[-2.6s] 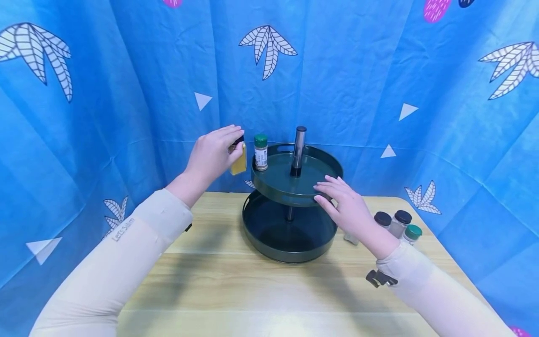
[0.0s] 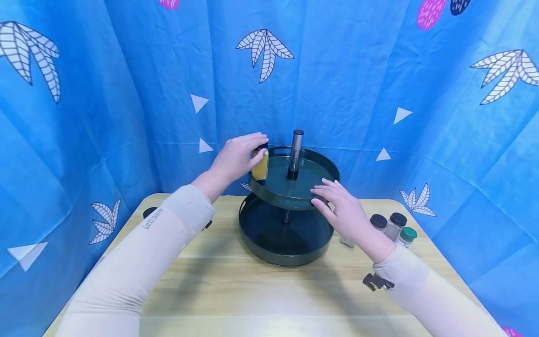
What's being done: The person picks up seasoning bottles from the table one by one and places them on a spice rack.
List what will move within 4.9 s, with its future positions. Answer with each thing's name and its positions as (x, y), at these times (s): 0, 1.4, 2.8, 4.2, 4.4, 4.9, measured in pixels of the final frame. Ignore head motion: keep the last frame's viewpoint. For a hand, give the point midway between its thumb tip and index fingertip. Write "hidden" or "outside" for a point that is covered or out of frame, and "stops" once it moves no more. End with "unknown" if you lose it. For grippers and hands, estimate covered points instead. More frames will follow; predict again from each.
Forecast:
left hand: (264, 145) (261, 149) (252, 160) (235, 182) (232, 186) (225, 193)

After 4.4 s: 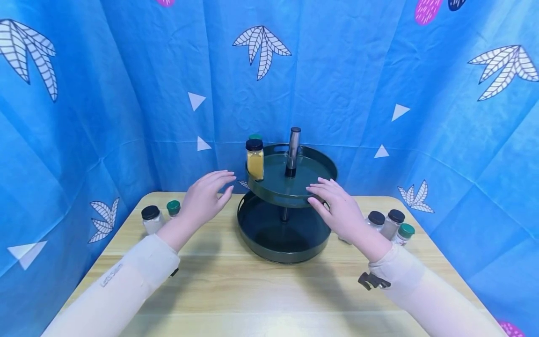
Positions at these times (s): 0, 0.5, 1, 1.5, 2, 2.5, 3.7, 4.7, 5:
left hand: (230, 183) (224, 191) (214, 197) (204, 202) (194, 204) (182, 207) (157, 211) (152, 210) (152, 210)

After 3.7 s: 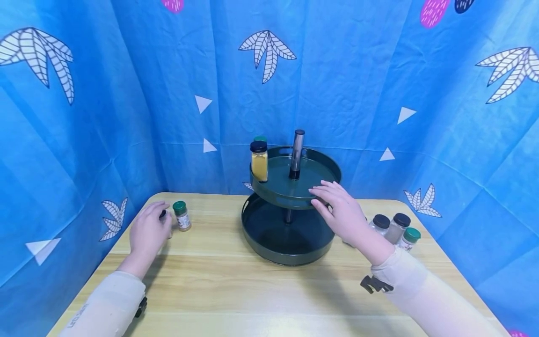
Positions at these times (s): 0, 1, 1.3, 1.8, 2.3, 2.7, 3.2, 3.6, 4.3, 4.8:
white seasoning jar with black lid: (164, 223) (164, 225) (163, 224) (164, 225) (165, 226) (165, 228) (167, 229) (167, 229) (172, 226) (178, 219)
left hand: (164, 210) (159, 209) (159, 209) (159, 210) (158, 211) (159, 212) (160, 213) (161, 213) (168, 208) (174, 201)

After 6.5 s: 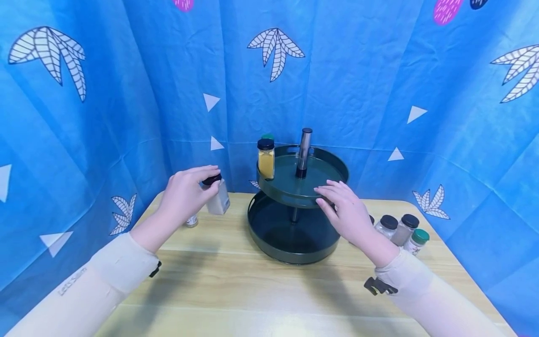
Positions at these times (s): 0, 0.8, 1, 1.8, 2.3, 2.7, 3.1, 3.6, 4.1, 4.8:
white seasoning jar with black lid: (216, 196) (232, 183) (234, 180) (248, 167) (258, 165) (265, 161) (270, 158) (271, 160) (273, 163) (274, 169)
left hand: (215, 177) (229, 162) (231, 160) (246, 145) (255, 141) (262, 138) (266, 136) (267, 137) (271, 141) (275, 151)

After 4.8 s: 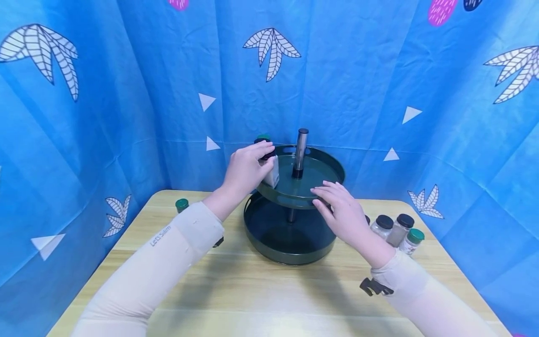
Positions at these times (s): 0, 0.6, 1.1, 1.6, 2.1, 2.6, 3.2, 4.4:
left hand: (271, 151) (272, 153) (273, 154) (271, 154) (271, 155) (269, 160) (266, 172) (253, 185)

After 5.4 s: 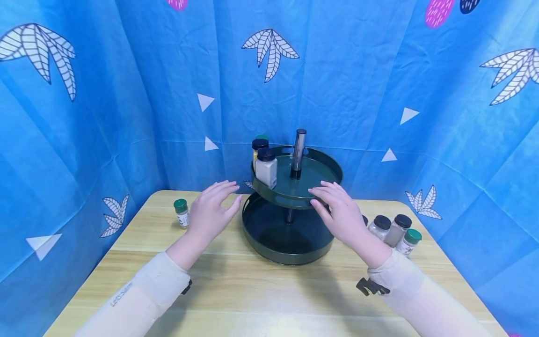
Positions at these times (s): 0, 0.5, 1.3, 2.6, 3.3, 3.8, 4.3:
left hand: (236, 192) (228, 195) (213, 198) (191, 201) (185, 201) stops

